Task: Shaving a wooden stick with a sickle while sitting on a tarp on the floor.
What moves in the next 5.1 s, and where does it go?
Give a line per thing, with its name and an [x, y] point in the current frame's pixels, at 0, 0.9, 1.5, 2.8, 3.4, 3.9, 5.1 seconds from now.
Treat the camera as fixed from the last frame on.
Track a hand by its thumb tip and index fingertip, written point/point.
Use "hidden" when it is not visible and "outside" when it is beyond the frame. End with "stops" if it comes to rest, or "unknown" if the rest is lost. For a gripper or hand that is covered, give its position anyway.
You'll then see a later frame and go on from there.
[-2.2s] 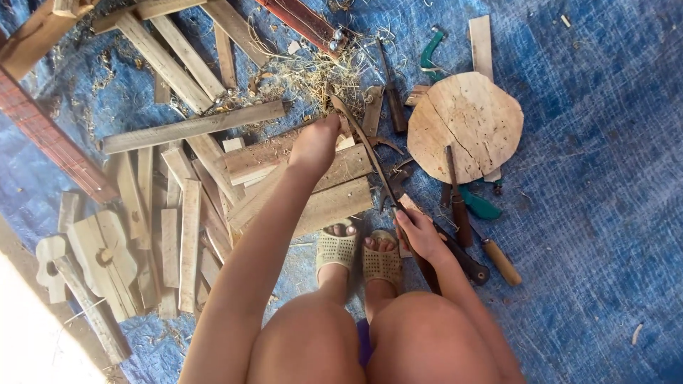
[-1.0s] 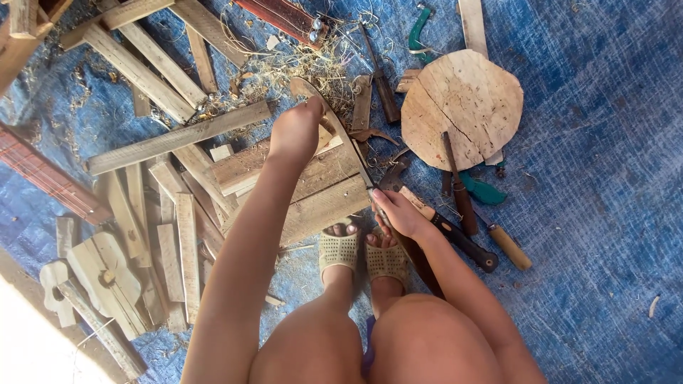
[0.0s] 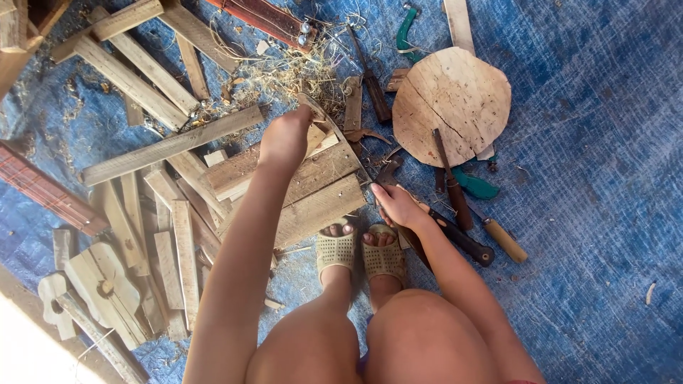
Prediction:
thin wooden stick: [315, 115] [308, 117] hidden [289, 121] [304, 122] stops
left hand: [308, 123]/[305, 121] [300, 124]/[302, 120] [301, 118]/[301, 118] [284, 125]/[279, 119] [296, 123]/[299, 123] [298, 124]/[299, 129] [302, 127]/[299, 126]

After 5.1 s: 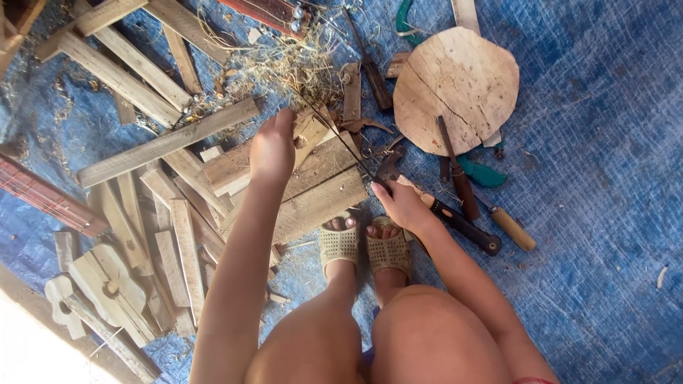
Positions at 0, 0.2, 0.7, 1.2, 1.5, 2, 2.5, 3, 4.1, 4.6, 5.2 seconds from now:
right hand: [377, 183]/[381, 195] [372, 186]/[377, 202] [380, 184]/[384, 203] [377, 185]/[381, 202] [373, 186]/[375, 198] [375, 184]/[378, 197] [375, 187]/[377, 199] [375, 190]/[377, 210] [376, 190]/[377, 207] [389, 182]/[391, 201] [382, 183]/[384, 202]

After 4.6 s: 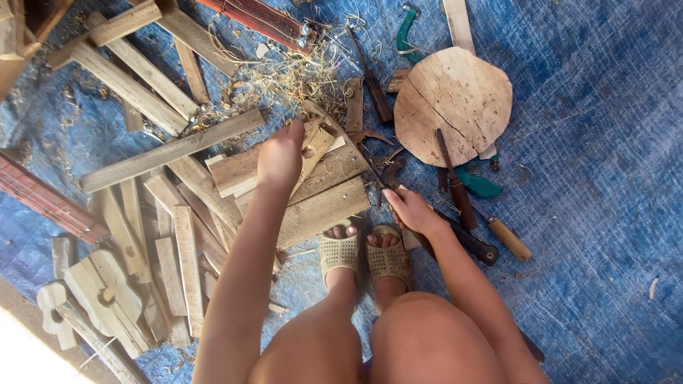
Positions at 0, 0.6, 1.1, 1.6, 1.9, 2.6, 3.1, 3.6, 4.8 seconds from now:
long-handled dark sickle: [378, 178] [373, 179] [375, 180] [366, 185] [365, 186] [365, 187] [368, 185] stops
thin wooden stick: [306, 128] [305, 127] [306, 127] [306, 126] [308, 127] [309, 128] [311, 128] [316, 120] [320, 123]
left hand: [304, 133]/[298, 137] [304, 132]/[299, 136] [304, 132]/[298, 133] [311, 126]/[302, 128] [309, 128]/[301, 130] [310, 131]/[304, 133] [311, 133]/[304, 130] [315, 121]/[310, 116] [322, 126]/[316, 126]
right hand: [388, 191]/[390, 210] [382, 192]/[383, 211] [385, 192]/[385, 209] [378, 199]/[378, 218] stops

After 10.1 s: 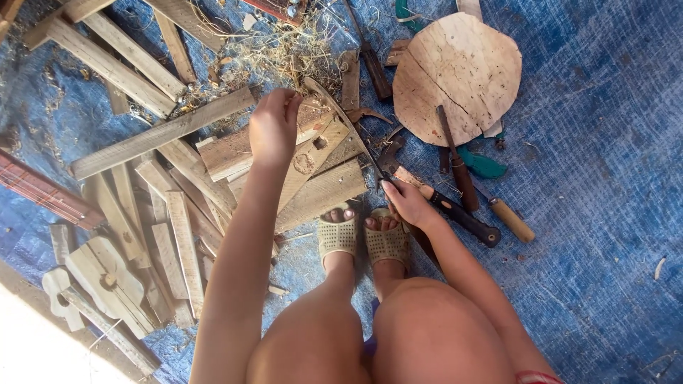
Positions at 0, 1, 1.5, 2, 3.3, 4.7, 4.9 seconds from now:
long-handled dark sickle: [378, 171] [394, 182] [396, 180] [391, 174] [358, 188] stops
thin wooden stick: [301, 97] [300, 93] [289, 97] [290, 132] [313, 172] [350, 167] [349, 167]
left hand: [300, 96]/[291, 97] [302, 91]/[292, 95] [276, 92]/[273, 92] [253, 145]/[251, 140] [303, 181]/[297, 185] [323, 188]/[319, 189] [318, 185]/[316, 190]
right hand: [387, 183]/[388, 200] [409, 198]/[406, 214] [408, 196]/[406, 209] [396, 198]/[410, 188] [368, 163]/[372, 158] [396, 147]/[399, 147] [399, 150]/[399, 148]

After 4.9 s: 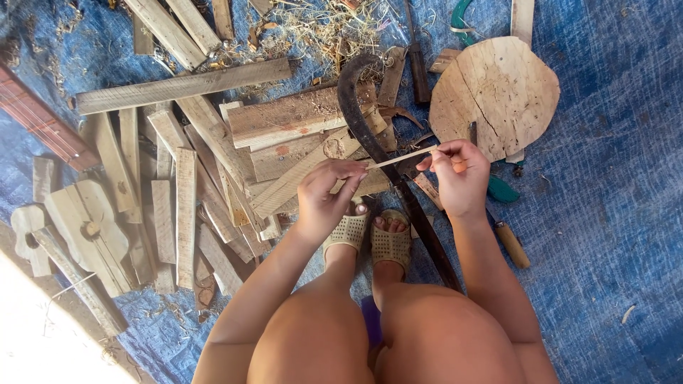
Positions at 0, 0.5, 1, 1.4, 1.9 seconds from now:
thin wooden stick: [398, 159] [364, 138] [324, 132] [204, 170] [218, 204]
left hand: [363, 170]/[360, 174] [327, 151]/[325, 150] [295, 142]/[290, 130] [189, 187]/[185, 182] [285, 196]/[256, 176]
right hand: [437, 154]/[437, 151] [436, 146]/[430, 148] [399, 189]/[412, 184] [391, 198]/[405, 185] [398, 196]/[408, 184]

